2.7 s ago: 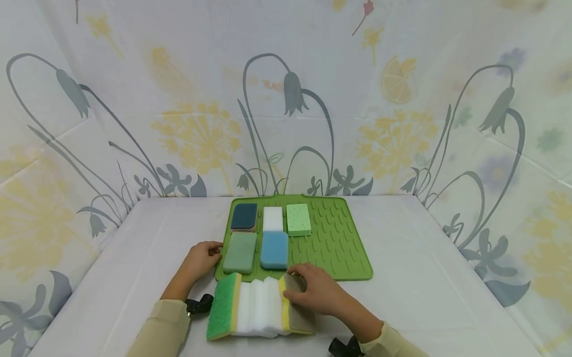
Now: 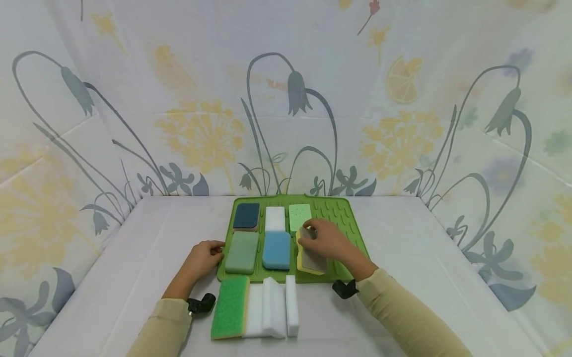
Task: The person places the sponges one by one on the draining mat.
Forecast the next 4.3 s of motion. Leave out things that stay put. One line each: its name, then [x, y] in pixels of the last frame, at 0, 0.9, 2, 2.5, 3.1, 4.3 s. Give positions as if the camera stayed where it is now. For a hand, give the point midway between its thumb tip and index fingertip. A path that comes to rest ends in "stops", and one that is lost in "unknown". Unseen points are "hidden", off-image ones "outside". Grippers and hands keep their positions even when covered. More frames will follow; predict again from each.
right hand: [302, 233] [298, 237] [300, 240] [298, 251] [296, 266] [291, 283]

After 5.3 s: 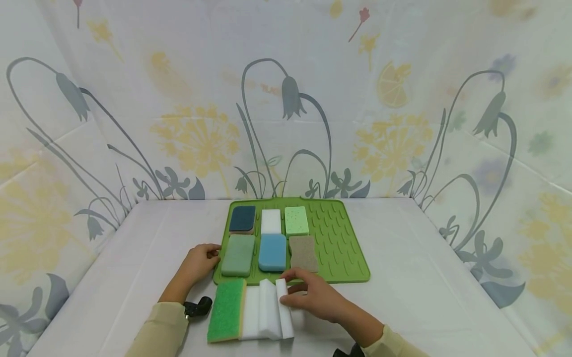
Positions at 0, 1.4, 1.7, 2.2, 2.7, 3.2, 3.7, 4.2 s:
white foam sponge: [285, 309] [306, 254] [309, 243] [312, 230] [316, 222] [319, 218] stops
right hand: [282, 286] [300, 235] [303, 225] [307, 213] [311, 206] [314, 203] [316, 205] [318, 209]

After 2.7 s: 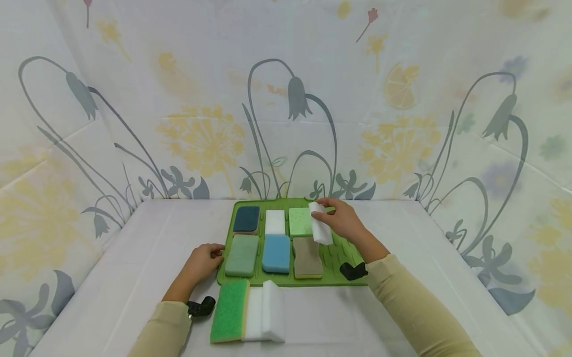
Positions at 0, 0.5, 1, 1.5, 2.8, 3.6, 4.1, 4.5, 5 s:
right hand: [316, 207] [318, 204] [320, 206] [323, 210] [321, 215] [312, 224] [306, 234] [298, 247] [288, 264]

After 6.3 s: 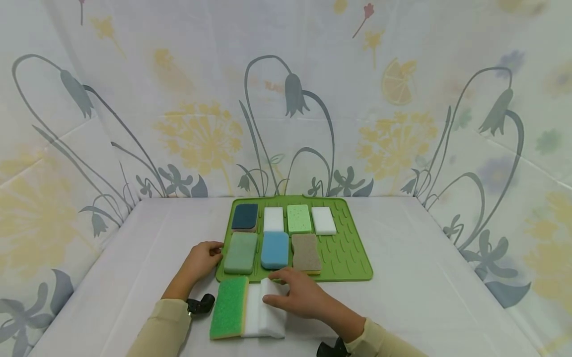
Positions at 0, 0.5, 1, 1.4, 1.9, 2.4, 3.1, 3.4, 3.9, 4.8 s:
white foam sponge: [272, 308] [272, 311] [270, 312] [270, 311] [278, 304] [292, 289] [310, 266] [319, 259] [329, 253] [335, 252]
right hand: [267, 286] [263, 288] [261, 290] [263, 291] [273, 282] [288, 268] [306, 247] [314, 242] [325, 235] [330, 238]

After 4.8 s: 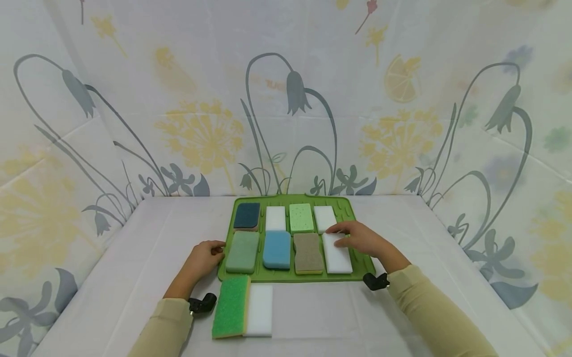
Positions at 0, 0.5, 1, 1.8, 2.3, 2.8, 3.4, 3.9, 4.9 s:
right hand: [332, 237] [331, 238] [332, 238] [316, 243] [302, 253] [285, 268] [268, 281] [262, 290] [258, 292]

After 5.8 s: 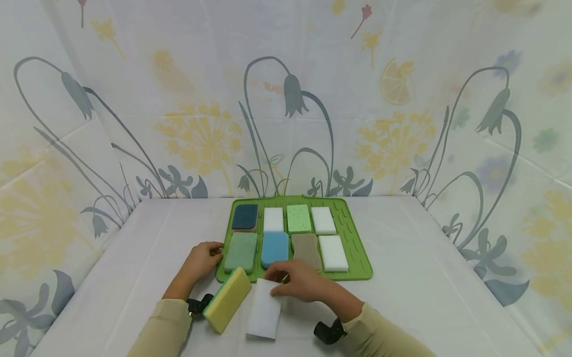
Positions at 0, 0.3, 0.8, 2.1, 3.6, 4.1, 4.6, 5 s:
white foam sponge: [265, 308] [275, 305] [298, 284] [329, 245] [347, 226] [348, 224] [350, 218] [350, 223]
right hand: [269, 285] [279, 280] [300, 263] [332, 226] [349, 209] [350, 208] [352, 203] [350, 208]

